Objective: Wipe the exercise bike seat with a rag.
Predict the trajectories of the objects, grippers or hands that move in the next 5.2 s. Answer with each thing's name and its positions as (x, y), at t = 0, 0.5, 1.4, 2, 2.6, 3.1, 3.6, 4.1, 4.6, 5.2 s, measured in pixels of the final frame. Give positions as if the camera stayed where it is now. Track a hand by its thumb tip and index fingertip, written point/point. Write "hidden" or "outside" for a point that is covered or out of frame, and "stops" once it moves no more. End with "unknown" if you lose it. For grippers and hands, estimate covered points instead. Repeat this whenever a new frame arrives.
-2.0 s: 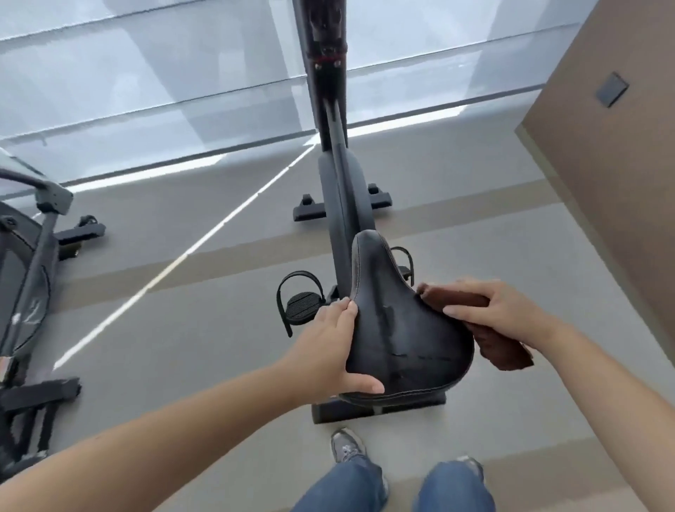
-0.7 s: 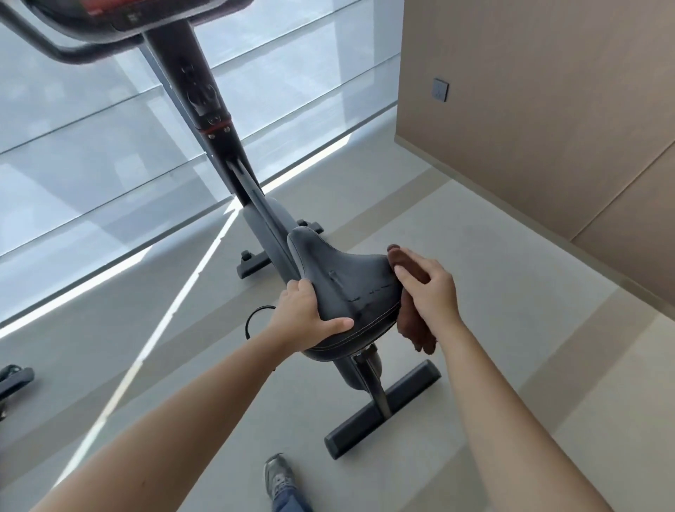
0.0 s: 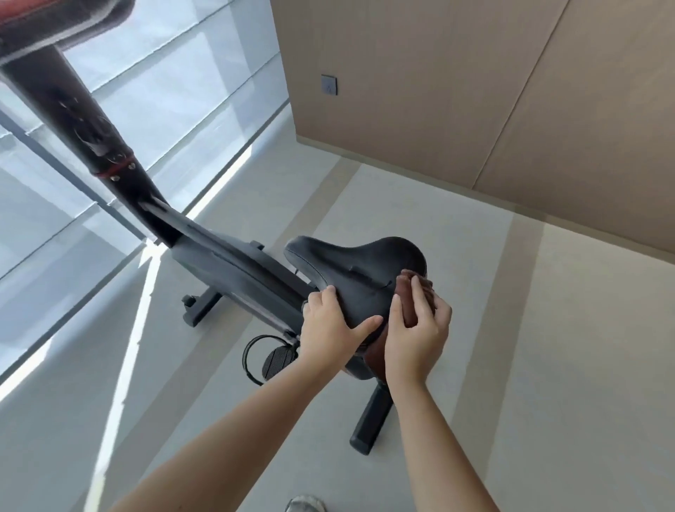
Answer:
brown rag: (394, 317) (412, 302) (424, 267) (413, 308) (377, 300) (365, 308) (382, 310) (363, 282) (357, 287) (376, 309)
left hand: (380, 314)/(333, 282) (331, 297)/(338, 243) (326, 295)/(334, 251) (330, 288)/(333, 251) (328, 289)/(338, 249) (324, 284)/(333, 248) (322, 276)/(333, 244) (301, 269)/(318, 239) (299, 265)/(311, 235) (309, 270)/(329, 243)
right hand: (395, 295)/(413, 278) (405, 276)/(415, 256) (399, 242)/(394, 224) (415, 281)/(428, 260) (383, 274)/(401, 254) (332, 279)/(342, 270) (352, 288)/(357, 273) (327, 274)/(330, 254) (327, 275)/(329, 257) (352, 293)/(351, 272)

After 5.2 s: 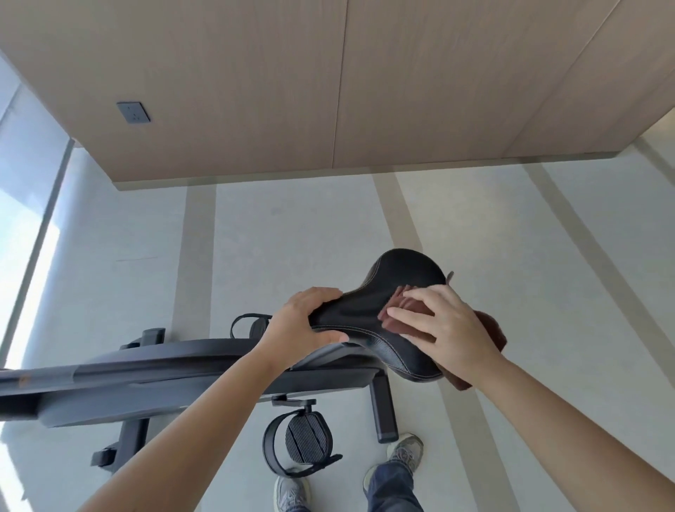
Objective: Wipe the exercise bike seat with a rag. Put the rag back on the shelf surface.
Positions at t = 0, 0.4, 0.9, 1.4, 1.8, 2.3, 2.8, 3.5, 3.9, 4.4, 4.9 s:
brown rag: (443, 329) (451, 340) (445, 312) (429, 351) (430, 352) (419, 309) (421, 317) (424, 343) (490, 383) outside outside
left hand: (344, 335)/(342, 294) (364, 328)/(360, 289) (364, 327)/(360, 290) (352, 324)/(360, 288) (351, 322)/(359, 288) (355, 321)/(360, 286) (355, 321)/(362, 286) (344, 315)/(350, 282) (408, 342)/(418, 307) (585, 407)/(607, 376) outside
right hand: (404, 329)/(392, 310) (415, 329)/(406, 314) (422, 296)/(417, 274) (385, 345)/(378, 326) (390, 337)/(385, 318) (381, 285)/(378, 263) (383, 314)/(389, 275) (397, 332)/(401, 294) (456, 355)/(483, 311) (658, 429)/outside outside

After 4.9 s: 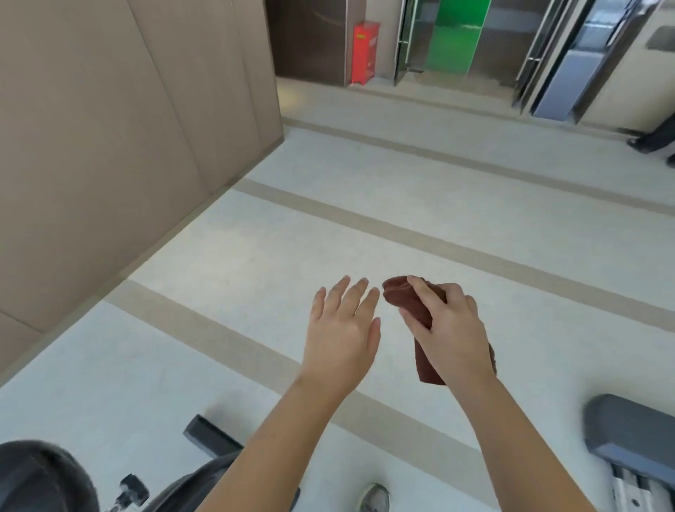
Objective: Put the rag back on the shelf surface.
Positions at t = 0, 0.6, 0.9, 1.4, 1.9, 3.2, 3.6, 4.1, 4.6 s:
brown rag: (427, 325) (543, 287) (525, 226) (536, 136) (603, 96) (573, 34) (587, 20) (577, 7) (585, 4)
left hand: (370, 323)/(369, 294) (496, 275)/(500, 251) (479, 216)/(482, 199) (496, 141)/(499, 127) (565, 96)/(568, 86) (550, 39)/(553, 33) (568, 23)/(571, 18) (562, 10)/(563, 6) (570, 6)/(571, 4)
right hand: (403, 308)/(411, 275) (523, 270)/(537, 246) (510, 213)/(522, 193) (526, 126)/(538, 112) (594, 88)/(606, 76) (568, 29)/(575, 22) (583, 16)/(590, 9) (574, 3)/outside (582, 0)/outside

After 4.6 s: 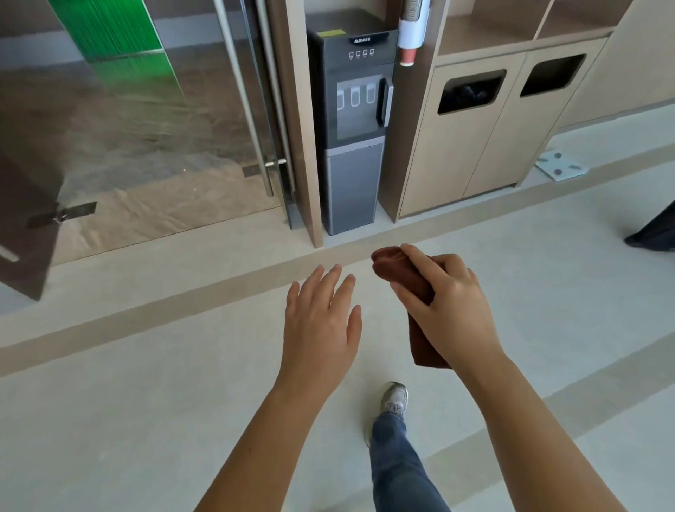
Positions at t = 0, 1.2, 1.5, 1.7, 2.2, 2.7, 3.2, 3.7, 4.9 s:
brown rag: (420, 303) (393, 20) outside outside outside outside outside outside outside
left hand: (356, 309)/(346, 280) (360, 13)/outside outside outside outside outside outside outside outside
right hand: (396, 282)/(404, 242) (382, 10)/outside outside outside outside outside outside outside outside

